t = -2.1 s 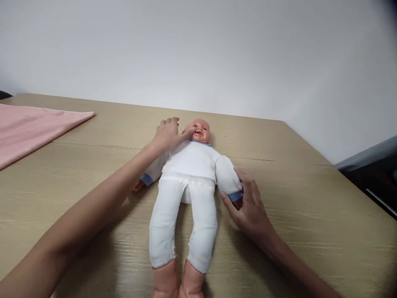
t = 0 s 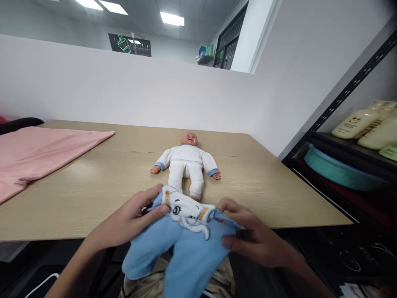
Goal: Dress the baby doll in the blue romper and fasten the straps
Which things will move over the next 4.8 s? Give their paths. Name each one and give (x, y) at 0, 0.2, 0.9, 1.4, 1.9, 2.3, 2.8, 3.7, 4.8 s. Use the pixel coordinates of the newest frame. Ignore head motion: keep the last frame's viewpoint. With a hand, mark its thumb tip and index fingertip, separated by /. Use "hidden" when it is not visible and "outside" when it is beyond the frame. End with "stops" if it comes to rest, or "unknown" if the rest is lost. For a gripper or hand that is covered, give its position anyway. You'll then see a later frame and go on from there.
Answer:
blue romper with elephant bib: (183, 240) (190, 234) (180, 235) (178, 226) (185, 221) (184, 213) (180, 211) (183, 214) (189, 197)
left hand: (166, 209)/(171, 200) (173, 236)/(176, 220) (174, 212)/(183, 214) (169, 246)/(175, 224) (170, 202)/(170, 216) (177, 214)/(183, 199) (168, 196)/(177, 197) (174, 211)/(174, 204) (170, 191)/(175, 179)
right hand: (220, 243)/(220, 241) (213, 229)/(203, 208) (192, 252)/(176, 222) (178, 239)/(165, 212) (187, 196)/(177, 195) (179, 221)/(174, 197) (176, 195)/(170, 186) (183, 206)/(179, 195) (190, 190)/(188, 181)

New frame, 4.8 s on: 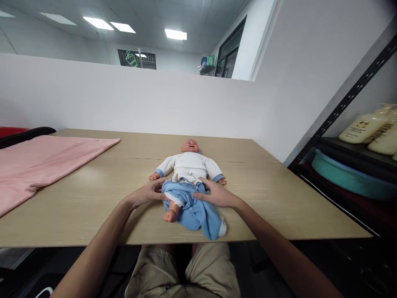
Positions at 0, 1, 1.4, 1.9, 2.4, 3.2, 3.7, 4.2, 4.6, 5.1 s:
blue romper with elephant bib: (191, 204) (201, 202) (201, 205) (201, 197) (206, 206) (210, 216) (210, 215) (203, 206) (202, 201) (201, 199)
left hand: (172, 197)/(178, 186) (194, 200)/(199, 198) (195, 194)/(203, 197) (197, 191)/(198, 191) (206, 207)/(209, 203) (204, 215)/(209, 200) (206, 209)/(209, 196) (199, 203)/(210, 190) (198, 203)/(204, 197) (202, 206)/(200, 204)
right hand: (192, 197)/(190, 187) (213, 202)/(205, 203) (214, 215)/(213, 219) (209, 207)/(201, 193) (213, 210)/(212, 195) (219, 224)/(221, 212) (221, 221)/(221, 212) (213, 216)/(215, 199) (217, 210)/(214, 191) (215, 209)/(214, 197)

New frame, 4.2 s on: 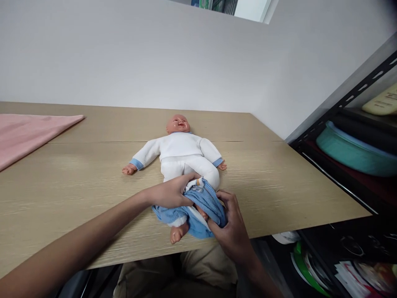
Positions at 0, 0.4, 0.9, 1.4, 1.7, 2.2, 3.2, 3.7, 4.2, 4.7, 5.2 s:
blue romper with elephant bib: (198, 205) (196, 201) (195, 199) (195, 190) (188, 188) (183, 175) (186, 171) (184, 163) (183, 160) (179, 157) (173, 151)
left hand: (192, 204)/(206, 183) (191, 206)/(199, 196) (196, 212)/(193, 206) (189, 197)/(185, 180) (170, 180)/(173, 175) (168, 160)/(167, 159) (167, 151)/(168, 157) (167, 142)/(169, 149) (158, 135)/(162, 142) (156, 137)/(158, 143) (154, 146)/(156, 144)
right hand: (211, 215)/(214, 196) (216, 209)/(213, 189) (214, 208)/(212, 194) (214, 170)/(210, 172) (202, 171)/(202, 171) (197, 153)/(197, 156) (207, 153)/(204, 159) (197, 140)/(199, 144) (200, 133)/(203, 140) (157, 137)/(146, 134) (149, 134)/(141, 132)

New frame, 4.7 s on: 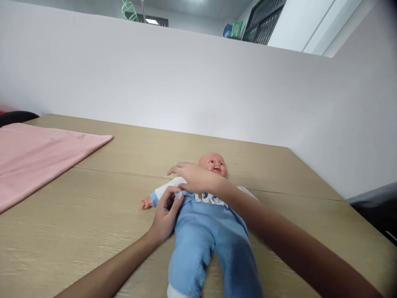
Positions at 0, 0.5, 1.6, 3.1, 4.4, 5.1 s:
baby doll: (210, 212) (207, 211) (202, 209) (208, 210) (211, 217) (212, 216)
blue romper with elephant bib: (211, 230) (204, 226) (201, 227) (213, 232) (214, 242) (216, 240)
left hand: (183, 193)/(184, 196) (180, 206)/(183, 205) (177, 177)/(176, 180) (195, 181)/(194, 181) (248, 218)/(243, 210) (249, 217)/(247, 213)
right hand: (181, 183)/(170, 177) (174, 181)/(166, 176) (192, 185)/(193, 189) (203, 186)/(205, 188) (245, 214)/(245, 213) (264, 217)/(269, 205)

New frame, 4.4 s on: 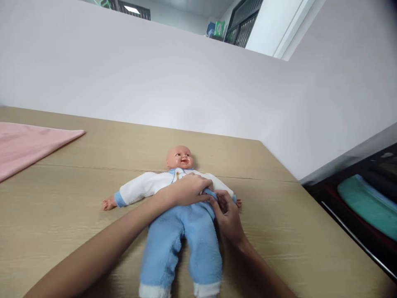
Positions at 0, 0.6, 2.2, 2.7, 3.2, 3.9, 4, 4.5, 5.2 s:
blue romper with elephant bib: (184, 222) (186, 220) (184, 221) (181, 219) (180, 219) (178, 216) (178, 216) (177, 217) (183, 217)
left hand: (214, 198)/(212, 192) (215, 197)/(215, 194) (206, 174)/(206, 173) (198, 171)/(201, 169) (196, 172)/(198, 170) (200, 172)/(195, 169) (199, 170)/(196, 169) (157, 191)/(155, 194) (156, 195)/(153, 202)
right hand: (212, 195)/(213, 195) (229, 197)/(234, 187) (209, 174)/(208, 179) unknown

